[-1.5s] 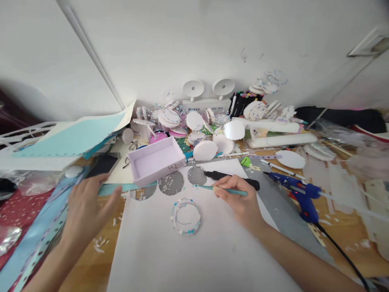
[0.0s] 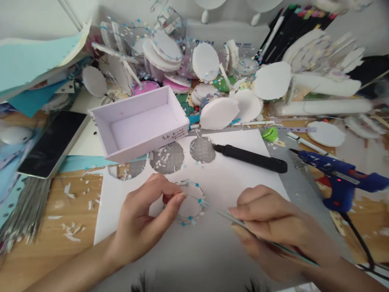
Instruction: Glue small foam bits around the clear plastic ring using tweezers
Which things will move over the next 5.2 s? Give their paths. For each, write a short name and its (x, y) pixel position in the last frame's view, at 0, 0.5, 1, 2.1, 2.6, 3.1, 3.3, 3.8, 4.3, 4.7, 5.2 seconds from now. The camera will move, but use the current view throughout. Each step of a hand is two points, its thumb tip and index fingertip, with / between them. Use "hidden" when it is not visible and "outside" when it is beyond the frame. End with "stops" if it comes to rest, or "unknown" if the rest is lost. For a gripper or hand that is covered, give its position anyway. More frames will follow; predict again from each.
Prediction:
teal tweezers: (261, 235) (247, 232) (247, 231) (216, 192) (223, 173) (257, 162) (255, 167) (245, 172) (235, 181) (357, 131) (336, 266)
clear plastic ring with foam bits: (188, 203) (187, 205) (185, 204) (183, 204) (182, 203) (214, 177) (213, 177) (207, 180) (202, 183) (198, 197) (189, 179)
small blue foam bit: (201, 201) (196, 201) (196, 199) (188, 196) (206, 169) (250, 153) (247, 159) (236, 167) (223, 178) (350, 105) (241, 209)
left hand: (180, 196)/(184, 201) (180, 197)/(185, 200) (180, 196)/(185, 201) (185, 199)/(191, 198) (168, 182)/(176, 184) (173, 173)/(179, 174) (174, 175)/(181, 175) (182, 187)/(183, 176) (191, 202)/(197, 190) (184, 201)/(180, 203) (178, 207)/(193, 188)
right hand: (236, 223)/(234, 242) (229, 223)/(225, 240) (228, 224)/(223, 238) (218, 190)/(227, 192) (230, 171)/(238, 178) (262, 163)/(259, 158) (264, 167)/(259, 162) (255, 171)/(255, 174) (247, 178)/(248, 182) (366, 133)/(339, 133) (313, 261)/(355, 278)

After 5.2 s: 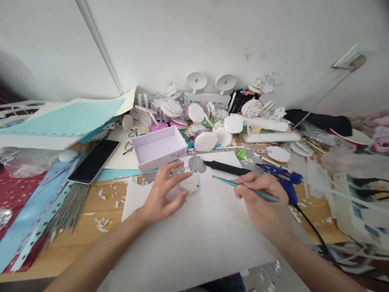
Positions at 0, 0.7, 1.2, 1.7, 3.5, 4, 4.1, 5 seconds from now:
teal tweezers: (244, 188) (217, 212) (229, 198) (226, 202) (183, 218) stops
blue hot glue gun: (284, 178) (284, 178) (284, 178) (284, 178) hidden (234, 182) stops
small blue foam bit: (213, 176) (186, 195) (188, 198) (192, 201) (187, 186) (190, 188) stops
left hand: (185, 189)/(193, 176) (184, 197)/(190, 198) (186, 199)/(192, 201) (188, 202)/(194, 202) (189, 197)/(175, 213) (189, 202)/(175, 209) stops
right hand: (239, 190)/(249, 190) (214, 214)/(209, 208) (221, 201)/(230, 199) (217, 202)/(226, 204) unknown

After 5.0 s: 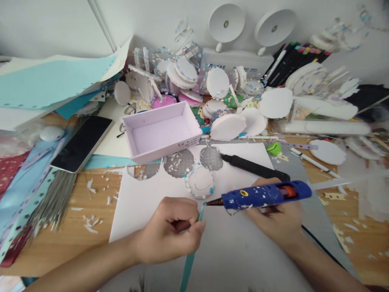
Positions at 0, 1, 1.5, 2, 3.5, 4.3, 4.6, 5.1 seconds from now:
teal tweezers: (193, 250) (195, 263) (201, 262) (277, 230) (251, 188) (251, 189) (251, 194) (264, 174)
clear plastic ring with foam bits: (200, 181) (200, 181) (200, 181) (200, 181) (198, 214) (198, 213) (199, 212) (200, 207)
blue hot glue gun: (264, 197) (347, 204) stops
small blue foam bit: (204, 204) (198, 205) (195, 203) hidden (216, 201) (214, 200) (212, 198) (210, 190)
left hand: (199, 223)/(179, 236) (202, 226)/(197, 255) (200, 215)/(198, 245) (195, 204)/(201, 218) (192, 200)/(179, 219) (192, 199)/(178, 220) (192, 199)/(179, 220) (189, 193)/(182, 215)
right hand: (241, 195)/(251, 196) (324, 210)/(331, 212) (234, 272)/(219, 268) (244, 209)/(246, 221) (239, 189)/(244, 189) (238, 193)/(243, 192) (235, 197)/(240, 196) (258, 171)/(257, 177)

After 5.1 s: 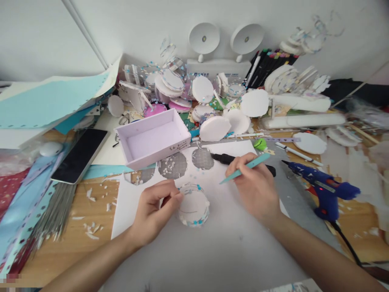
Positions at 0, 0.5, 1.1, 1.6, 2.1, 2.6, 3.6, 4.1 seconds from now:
teal tweezers: (244, 168) (225, 184) (221, 186) (225, 195) (225, 188) (225, 187) (226, 181) (246, 171)
clear plastic ring with foam bits: (193, 204) (193, 187) (191, 193) (197, 193) (197, 198) (203, 213) stops
left hand: (180, 192)/(175, 212) (180, 187)/(182, 199) (184, 188)/(183, 206) (185, 184)/(178, 206) (181, 186)/(178, 208) (200, 218)/(194, 192) (209, 237)/(201, 197) (208, 231)/(202, 192)
right hand: (239, 165)/(239, 171) (206, 189)/(205, 195) (201, 193)/(203, 195) (203, 200)/(207, 210) (206, 195)/(211, 206) (212, 197)/(218, 206) (212, 181)/(208, 190) (244, 153)/(227, 175)

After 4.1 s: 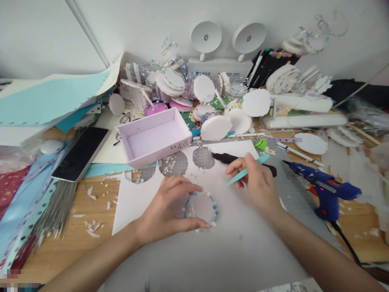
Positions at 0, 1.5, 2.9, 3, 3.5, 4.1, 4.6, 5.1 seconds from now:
teal tweezers: (247, 170) (239, 188) (201, 213) (197, 212) (185, 229) (178, 241) (185, 241) (184, 236)
blue hot glue gun: (325, 188) (325, 188) (325, 188) (325, 188) (325, 188) (326, 183) (304, 173) (248, 194)
small white foam bit: hidden (202, 183) (188, 199) (184, 199) (169, 182) (176, 190) (187, 197) (188, 198)
left hand: (209, 230)/(203, 191) (190, 192)/(194, 187) (202, 220)/(207, 231) (201, 215)/(201, 236) (177, 197)/(181, 216) (183, 209)/(180, 230) (188, 216)/(169, 229) (187, 216)/(167, 225)
right hand: (245, 152)/(228, 174) (229, 182)/(231, 187) (211, 226)/(209, 232) (206, 226)/(207, 232) (264, 238)/(252, 235) (318, 191)/(325, 189) (269, 179)/(282, 187) (235, 198)/(242, 188)

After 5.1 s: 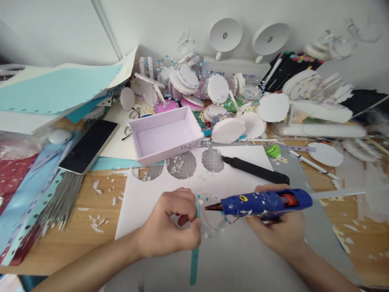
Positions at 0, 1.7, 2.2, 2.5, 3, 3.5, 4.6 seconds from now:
teal tweezers: (196, 242) (196, 244) (197, 244) (197, 237) (274, 225) (257, 204) (242, 212)
blue hot glue gun: (264, 203) (344, 197) (344, 201) stops
small white foam bit: (200, 201) (198, 198) (193, 191) (188, 184) (226, 176) (213, 202) (202, 207)
left hand: (198, 220)/(178, 228) (194, 216)/(177, 228) (195, 206)/(177, 226) (192, 198)/(172, 215) (201, 201)/(197, 197) (222, 234)/(216, 195) (223, 234)/(214, 197)
right hand: (247, 205)/(256, 195) (319, 196)/(327, 198) (305, 264)/(286, 241) (208, 230)/(199, 227) (248, 206)/(246, 219) (245, 198)/(251, 200) (232, 208)/(236, 208)

